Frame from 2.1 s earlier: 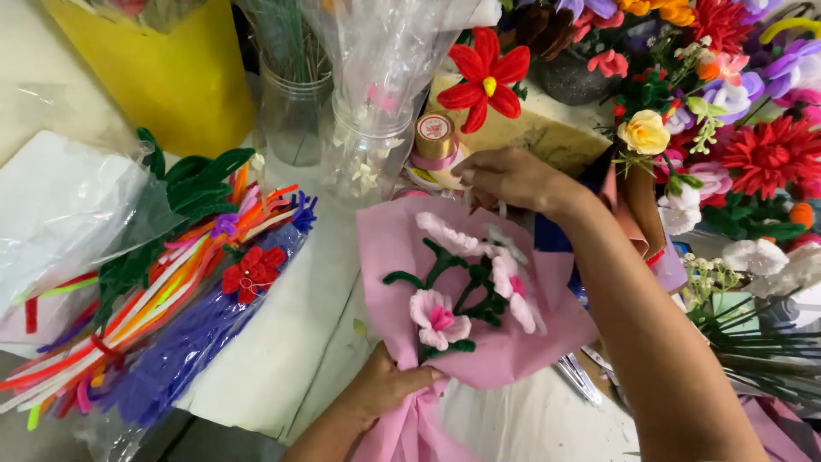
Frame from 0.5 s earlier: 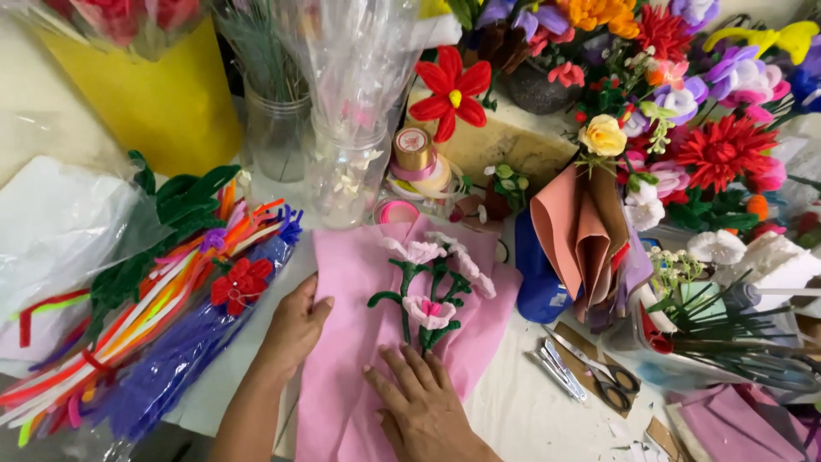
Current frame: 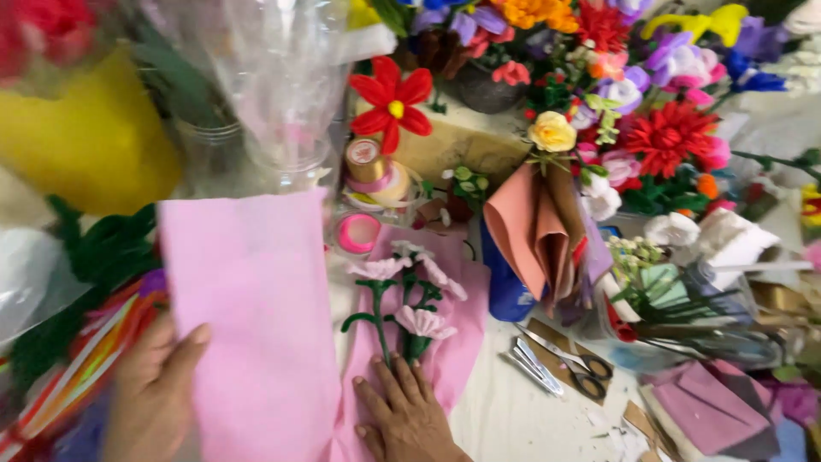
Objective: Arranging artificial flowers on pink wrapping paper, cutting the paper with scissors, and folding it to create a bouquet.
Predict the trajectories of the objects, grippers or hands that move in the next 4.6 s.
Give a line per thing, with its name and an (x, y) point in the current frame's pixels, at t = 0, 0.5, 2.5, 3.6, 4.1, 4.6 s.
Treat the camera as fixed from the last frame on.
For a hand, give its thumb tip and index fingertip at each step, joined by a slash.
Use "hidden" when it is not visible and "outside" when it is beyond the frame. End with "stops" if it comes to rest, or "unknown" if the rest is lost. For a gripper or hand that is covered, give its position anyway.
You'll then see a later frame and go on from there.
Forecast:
pink pipe-cleaner flower bunch: (404, 308) (415, 286) stops
pink wrapping paper sheet: (254, 327) hidden (356, 416) (343, 391) (433, 422) (427, 417)
black-handled scissors: (572, 361) (572, 361) outside outside hidden hidden
right hand: (358, 427)/(356, 380) (480, 411)/(470, 396) outside outside/(495, 455) outside unknown

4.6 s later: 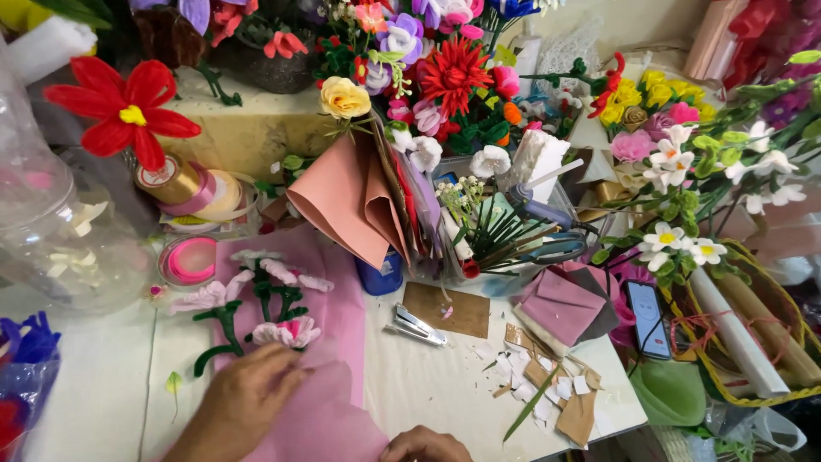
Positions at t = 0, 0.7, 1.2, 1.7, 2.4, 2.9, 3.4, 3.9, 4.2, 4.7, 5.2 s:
pink wrapping paper sheet: (308, 424) (204, 437) (206, 433) (206, 437) (210, 434) (203, 429) (246, 444) (258, 448) stops
black-handled scissors: hidden (382, 371) (398, 375) (429, 439) (395, 406) (400, 407) (403, 409) (400, 413) (397, 404) (393, 402) (389, 401)
left hand: (304, 374)/(306, 366) outside/(390, 440) (341, 417)/(355, 419) (356, 412)/(355, 414) unknown

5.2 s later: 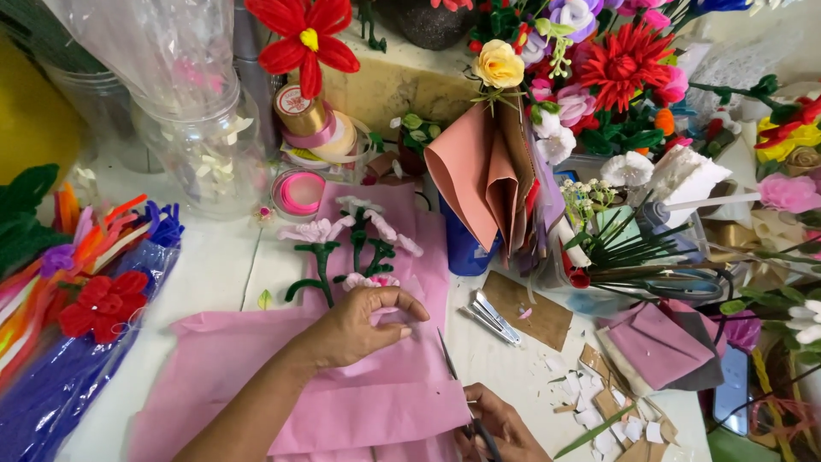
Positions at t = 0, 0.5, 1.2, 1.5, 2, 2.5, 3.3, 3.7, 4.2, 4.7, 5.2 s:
pink wrapping paper sheet: (327, 388) (327, 389) (326, 390) (326, 389) (330, 390) (330, 391) (338, 401) (344, 401) (312, 389) stops
black-handled scissors: (457, 382) (457, 381) (459, 380) (457, 377) (452, 370) (455, 367) (475, 378) (489, 374) (549, 320) (544, 302) (543, 308)
left hand: (409, 332)/(423, 323) (409, 329)/(426, 320) (412, 328)/(429, 316) (411, 326)/(428, 312) (412, 323)/(428, 309) (412, 322)/(429, 307) (410, 310)/(421, 282) (413, 319)/(417, 277) (373, 419)/(379, 378) outside (332, 446)/(357, 402)
right hand: (466, 431)/(454, 407) (467, 432)/(456, 405) (472, 432)/(458, 405) (472, 432)/(458, 406) (462, 435)/(452, 409) (464, 432)/(456, 407) (486, 425)/(467, 395) (491, 411)/(482, 378) (555, 348)/(565, 314) (557, 340)/(558, 329) (532, 358)/(535, 349)

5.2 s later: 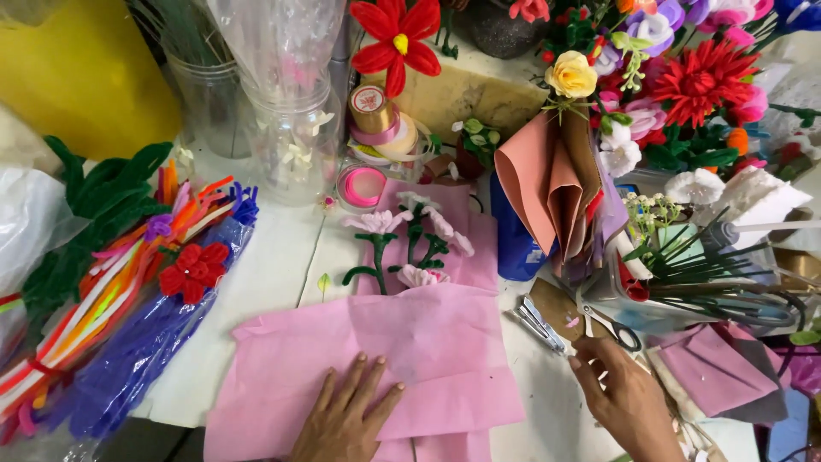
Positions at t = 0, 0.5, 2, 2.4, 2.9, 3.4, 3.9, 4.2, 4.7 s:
pink pipe-cleaner flower bunch: (408, 246) (408, 246) (408, 246) (408, 246) (408, 271) (438, 260) (452, 253) (439, 264) (425, 266)
pink wrapping paper sheet: (366, 366) (301, 278) (216, 341) (234, 338) (263, 324) (312, 330) (380, 327) (380, 331) (362, 320)
pink wrapping paper sheet: (449, 203) (449, 203) (449, 203) (391, 321) (405, 317) (441, 321) (450, 318) (435, 322) (417, 325)
left hand: (372, 424)/(399, 384) (244, 372)/(236, 380) (182, 414)/(166, 362) (195, 416)/(191, 367) (226, 409)/(224, 358) (288, 385)/(292, 345) (356, 372)/(351, 320) (368, 373)/(363, 327) (387, 378)/(379, 333)
right hand: (575, 362)/(578, 354) (526, 364)/(519, 354) (396, 346)/(409, 332) (331, 385)/(358, 313) (400, 370)/(374, 314) (459, 361)/(453, 293) (467, 364)/(467, 292) (458, 366)/(447, 305) (445, 356)/(428, 301)

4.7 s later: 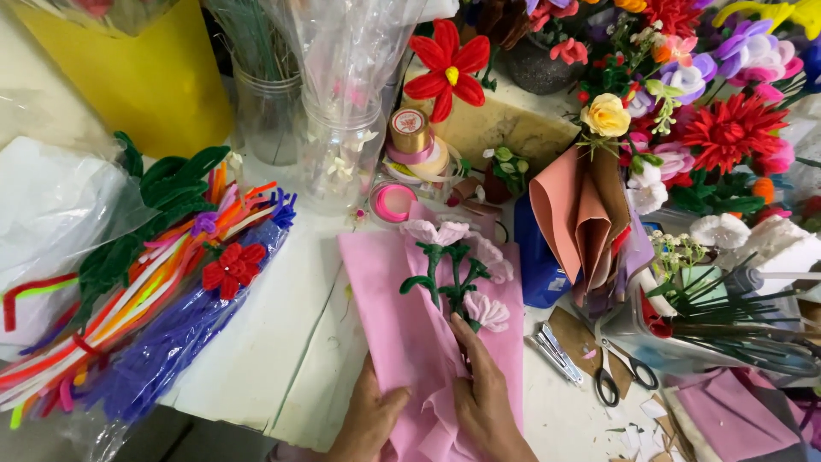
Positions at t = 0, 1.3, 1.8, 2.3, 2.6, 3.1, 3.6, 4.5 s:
pink pipe-cleaner flower bunch: (455, 282) (440, 291) (441, 290) (444, 288) (443, 287) (450, 291) (462, 301) (440, 300)
pink wrapping paper sheet: (385, 331) (380, 329) (380, 329) (380, 329) (380, 329) (380, 329) (380, 329) (372, 346)
pink wrapping paper sheet: (439, 340) (429, 319) stops
left hand: (406, 390)/(399, 345) (344, 294)/(343, 294) (343, 296)/(340, 288) (348, 299)/(344, 290) (344, 299)/(347, 289) (428, 213)/(432, 211) (479, 214)/(482, 190) (411, 447)/(406, 412)
right hand: (465, 373)/(453, 318) (405, 382)/(415, 343) (406, 380)/(416, 344) (407, 378)/(416, 344) (410, 376)/(417, 342) (407, 384)/(416, 346) (416, 387)/(419, 345) (452, 375)/(451, 344)

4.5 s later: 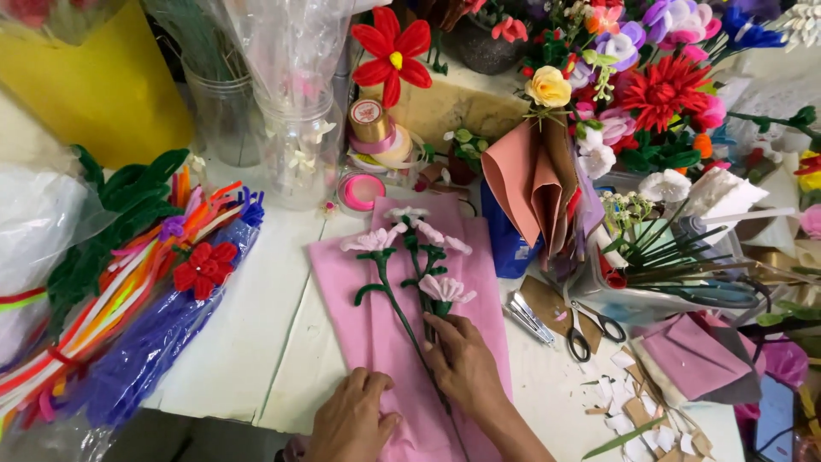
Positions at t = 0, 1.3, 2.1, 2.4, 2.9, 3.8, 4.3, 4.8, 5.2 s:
pink wrapping paper sheet: (353, 327) (350, 308) (350, 308) (350, 308) (350, 308) (349, 318) (344, 314) stops
pink wrapping paper sheet: (488, 321) (488, 321) (488, 321) (488, 321) (488, 321) (463, 309) (457, 296) (462, 265) (462, 265)
left hand: (398, 418)/(391, 385) (410, 376)/(410, 344) (398, 425)/(390, 390) (397, 433)/(396, 387) (407, 436)/(401, 382) (336, 317)/(329, 280) (323, 306)/(317, 266) (341, 323)/(311, 276) (393, 397)/(378, 354)
right hand: (429, 344)/(427, 316) (406, 343)/(411, 311) (435, 360)/(434, 337) (429, 360)/(427, 336) (425, 373)/(427, 333) (478, 302)/(485, 277) (475, 290)/(485, 264) (442, 321)/(452, 287) (408, 348)/(424, 311)

